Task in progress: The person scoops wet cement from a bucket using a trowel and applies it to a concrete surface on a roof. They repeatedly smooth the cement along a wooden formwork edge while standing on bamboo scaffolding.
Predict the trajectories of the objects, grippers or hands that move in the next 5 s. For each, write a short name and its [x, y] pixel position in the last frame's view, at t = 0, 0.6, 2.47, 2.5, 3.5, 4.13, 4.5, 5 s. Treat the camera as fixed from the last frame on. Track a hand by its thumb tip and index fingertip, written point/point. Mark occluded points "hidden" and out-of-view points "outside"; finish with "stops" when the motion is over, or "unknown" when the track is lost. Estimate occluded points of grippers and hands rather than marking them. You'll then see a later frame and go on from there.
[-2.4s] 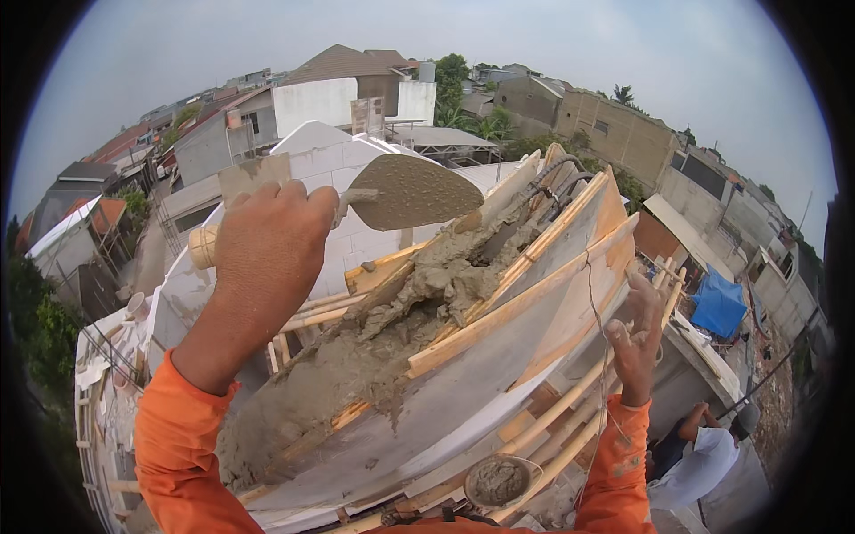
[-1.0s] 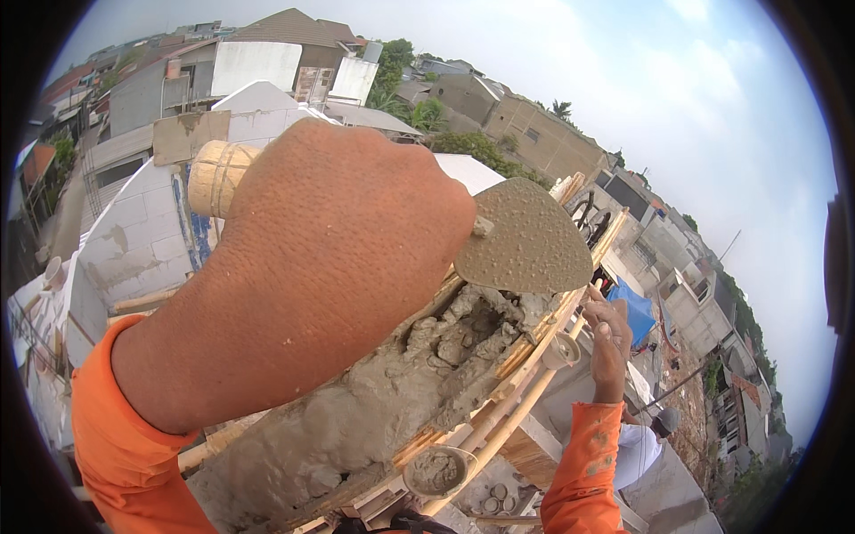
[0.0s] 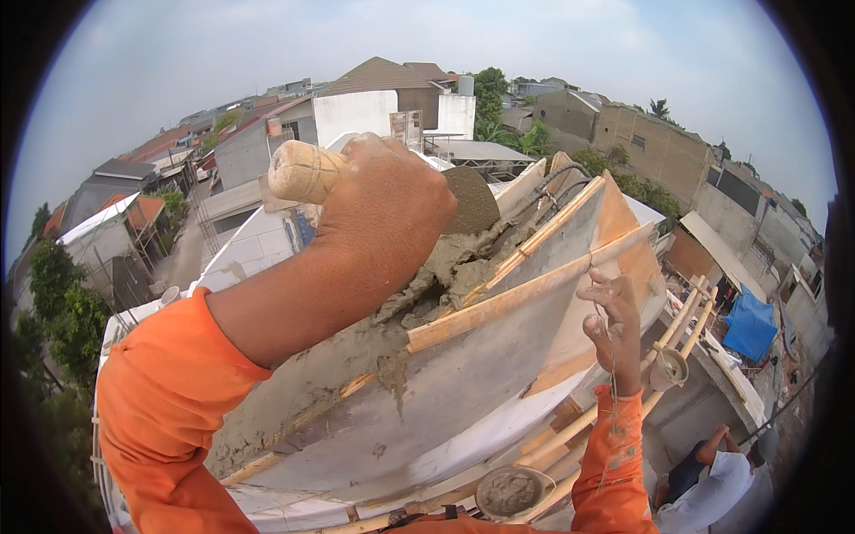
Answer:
wooden-handled cement trowel: [464, 200] [384, 236] [400, 219] [398, 221] [453, 466] [468, 487] [485, 487] [482, 500]
left hand: [379, 202]/[378, 205] [278, 245]/[275, 249] [320, 228]/[322, 231] [325, 240]/[326, 242] [408, 489]/[410, 474] [452, 486]/[449, 481] [475, 488]/[472, 485] [472, 506]/[469, 502]
right hand: [582, 320]/[583, 295] [580, 323]/[583, 296] [599, 310]/[591, 288] [599, 310]/[592, 288] [577, 373]/[586, 353] [520, 530]/[527, 533] [511, 514]/[518, 519] [511, 511]/[517, 511]

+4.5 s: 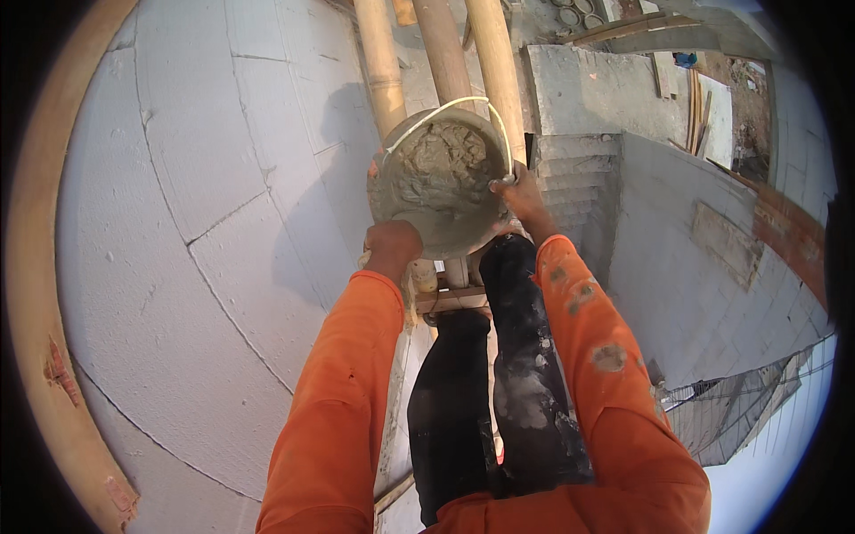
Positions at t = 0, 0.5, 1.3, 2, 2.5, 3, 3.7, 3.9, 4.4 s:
wooden-handled cement trowel: [412, 224] [439, 216] [461, 163] [424, 270] outside outside hidden hidden hidden
left hand: [406, 256]/[398, 248] [444, 247]/[435, 241] [467, 209]/[449, 199] [428, 330]/[405, 309] outside outside unknown
right hand: [494, 187]/[511, 167] [488, 202]/[495, 188] [507, 189]/[512, 176] [552, 283]/[561, 261] [519, 247]/[516, 221] [397, 260]/[379, 254] [477, 212]/[459, 199] [487, 225]/[468, 209] [513, 231]/[494, 214]

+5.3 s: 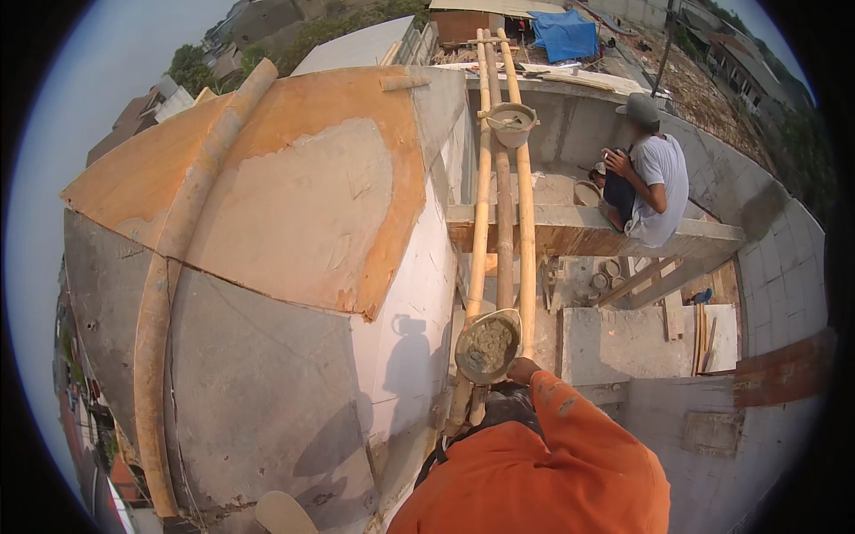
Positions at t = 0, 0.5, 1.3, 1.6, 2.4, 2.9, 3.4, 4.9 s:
wooden-handled cement trowel: [285, 515] [445, 398] [473, 381] [482, 379] [481, 350] [445, 387] [360, 502] [128, 492]
left hand: outside [433, 433]/[423, 421] [467, 392]/[463, 392] [479, 392]/[475, 389] [479, 375]/[472, 370] [442, 425]/[430, 414] outside outside
right hand: [509, 379]/[512, 378] [516, 360]/[523, 353] [511, 365]/[515, 357] [500, 371]/[507, 364] [505, 360]/[514, 351] [507, 358]/[509, 346] [272, 261]/[253, 197] [110, 177]/[128, 125]

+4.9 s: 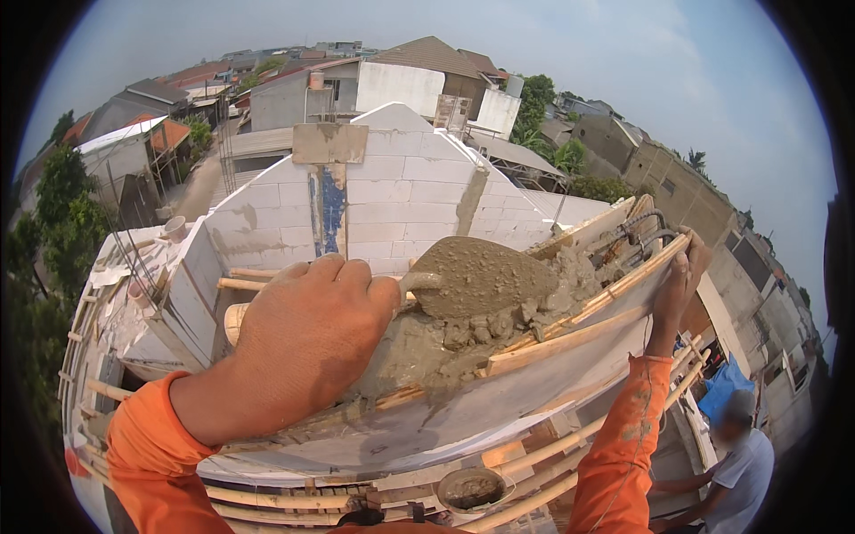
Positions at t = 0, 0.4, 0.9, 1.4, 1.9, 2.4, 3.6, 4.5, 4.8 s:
wooden-handled cement trowel: [461, 278] [466, 278] [557, 217] [566, 231] [564, 195] [485, 258] [422, 305] [400, 358] [372, 331]
left hand: [355, 316]/[363, 304] [357, 295]/[365, 285] [464, 238]/[470, 223] [468, 247]/[483, 230] [481, 207]/[489, 200] [376, 288]/[386, 274] [320, 322]/[324, 323] [353, 442]/[344, 398] [276, 395]/[259, 345]
right hand: [680, 251]/[681, 229] [672, 251]/[677, 230] [665, 247]/[673, 226] [673, 252]/[677, 231] [678, 256]/[681, 238] [680, 253]/[681, 231] [687, 250]/[685, 231] [673, 237]/[680, 217] [668, 237]/[676, 217]

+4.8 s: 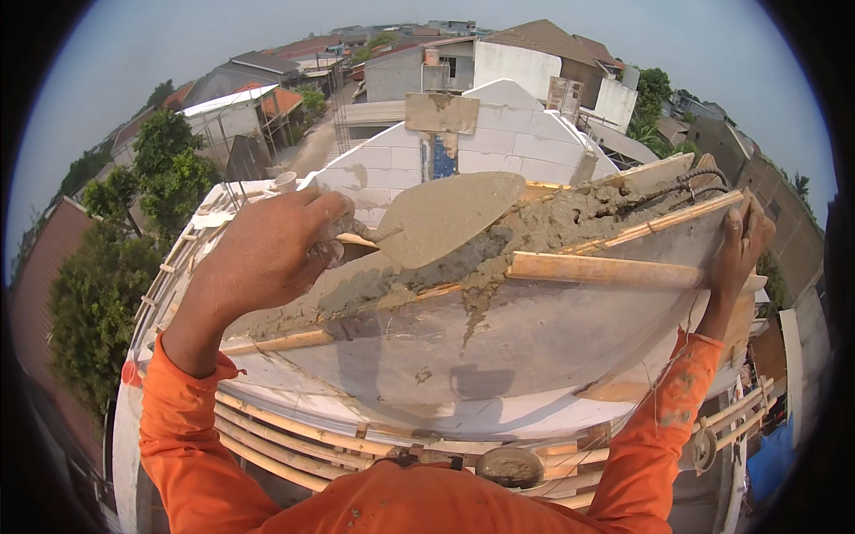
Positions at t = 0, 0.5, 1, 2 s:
wooden-handled cement trowel: [427, 224] [495, 225] [490, 234] [410, 269]
left hand: [336, 261]/[335, 218] [438, 249]/[426, 268] [435, 246]/[419, 255] [342, 286]/[341, 274]

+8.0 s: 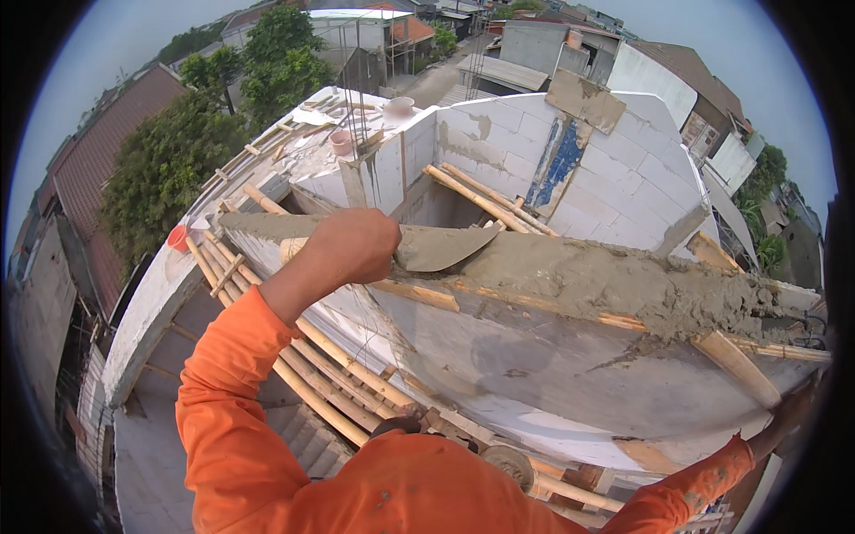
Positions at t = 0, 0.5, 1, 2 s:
wooden-handled cement trowel: [427, 248] [359, 358] [481, 415] [513, 444]
left hand: [367, 254]/[368, 250] [299, 353]/[307, 346] [443, 404]/[453, 397] [490, 430]/[498, 424]

